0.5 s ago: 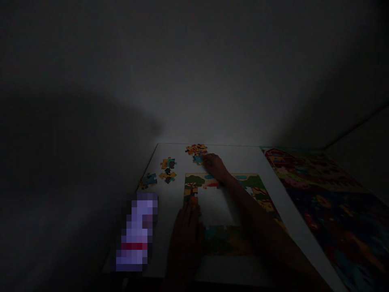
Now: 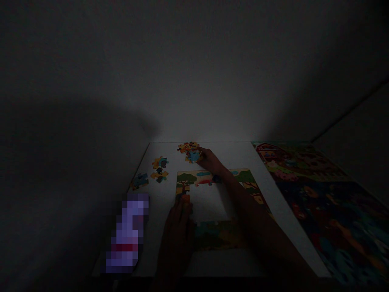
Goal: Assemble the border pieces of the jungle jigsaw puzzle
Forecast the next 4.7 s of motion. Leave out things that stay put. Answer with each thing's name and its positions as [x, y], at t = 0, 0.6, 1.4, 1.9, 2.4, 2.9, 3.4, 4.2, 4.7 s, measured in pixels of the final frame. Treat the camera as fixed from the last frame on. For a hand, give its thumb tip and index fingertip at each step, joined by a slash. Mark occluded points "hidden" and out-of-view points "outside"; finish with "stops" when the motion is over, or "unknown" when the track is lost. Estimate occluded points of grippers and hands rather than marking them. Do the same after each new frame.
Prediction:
light blue and orange puzzle piece: [194, 156] [197, 156] [199, 154] hidden hidden hidden [232, 159] stops
yellow puzzle piece: hidden [190, 158] [190, 158] [191, 156] [182, 159] [181, 158] [182, 158] stops
yellow and black puzzle piece: [184, 148] [184, 148] [184, 148] [184, 148] [195, 148] [211, 150] stops
orange patterned puzzle piece: [191, 147] [191, 147] [191, 147] [191, 147] [199, 149] [214, 154] [227, 149] [235, 148] [235, 148]
left hand: [187, 220]/[191, 202] [183, 197]/[188, 189] [186, 167]/[188, 167] [191, 169]/[192, 161] [181, 167]/[182, 163] [183, 167]/[182, 161] [184, 167]/[184, 161] stops
right hand: [198, 160]/[196, 148] [199, 160]/[200, 151] [203, 156]/[201, 150] [206, 152]/[204, 148] [197, 152]/[198, 149] [214, 156]/[217, 153] [232, 152]/[232, 150] [233, 165]/[234, 155] [233, 163]/[238, 155]

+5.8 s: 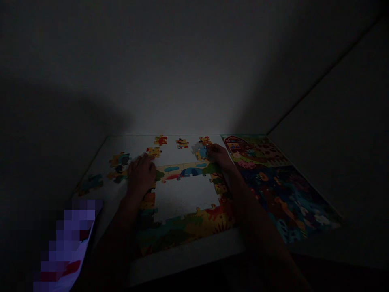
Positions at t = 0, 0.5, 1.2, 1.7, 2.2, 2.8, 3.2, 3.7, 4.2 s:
yellow puzzle piece: [154, 152] [153, 152] [153, 151] [150, 152] [147, 155] stops
teal and yellow puzzle piece: [120, 160] [120, 160] [120, 160] [120, 160] [120, 160] [134, 156] [138, 156] stops
yellow and dark blue puzzle piece: [117, 174] [117, 174] [117, 174] [117, 174] [117, 174] [125, 169] hidden hidden hidden
blue and green puzzle piece: [91, 184] [91, 184] [91, 184] [91, 184] [91, 184] [91, 184] [89, 186] [113, 167] [116, 164]
left hand: [152, 164]/[153, 158] [153, 164]/[154, 157] [153, 164]/[154, 157] [151, 165]/[154, 158] [147, 164]/[146, 155] [151, 164]/[148, 157] [135, 167]/[120, 162] [136, 164]/[133, 158] [137, 165]/[133, 158]

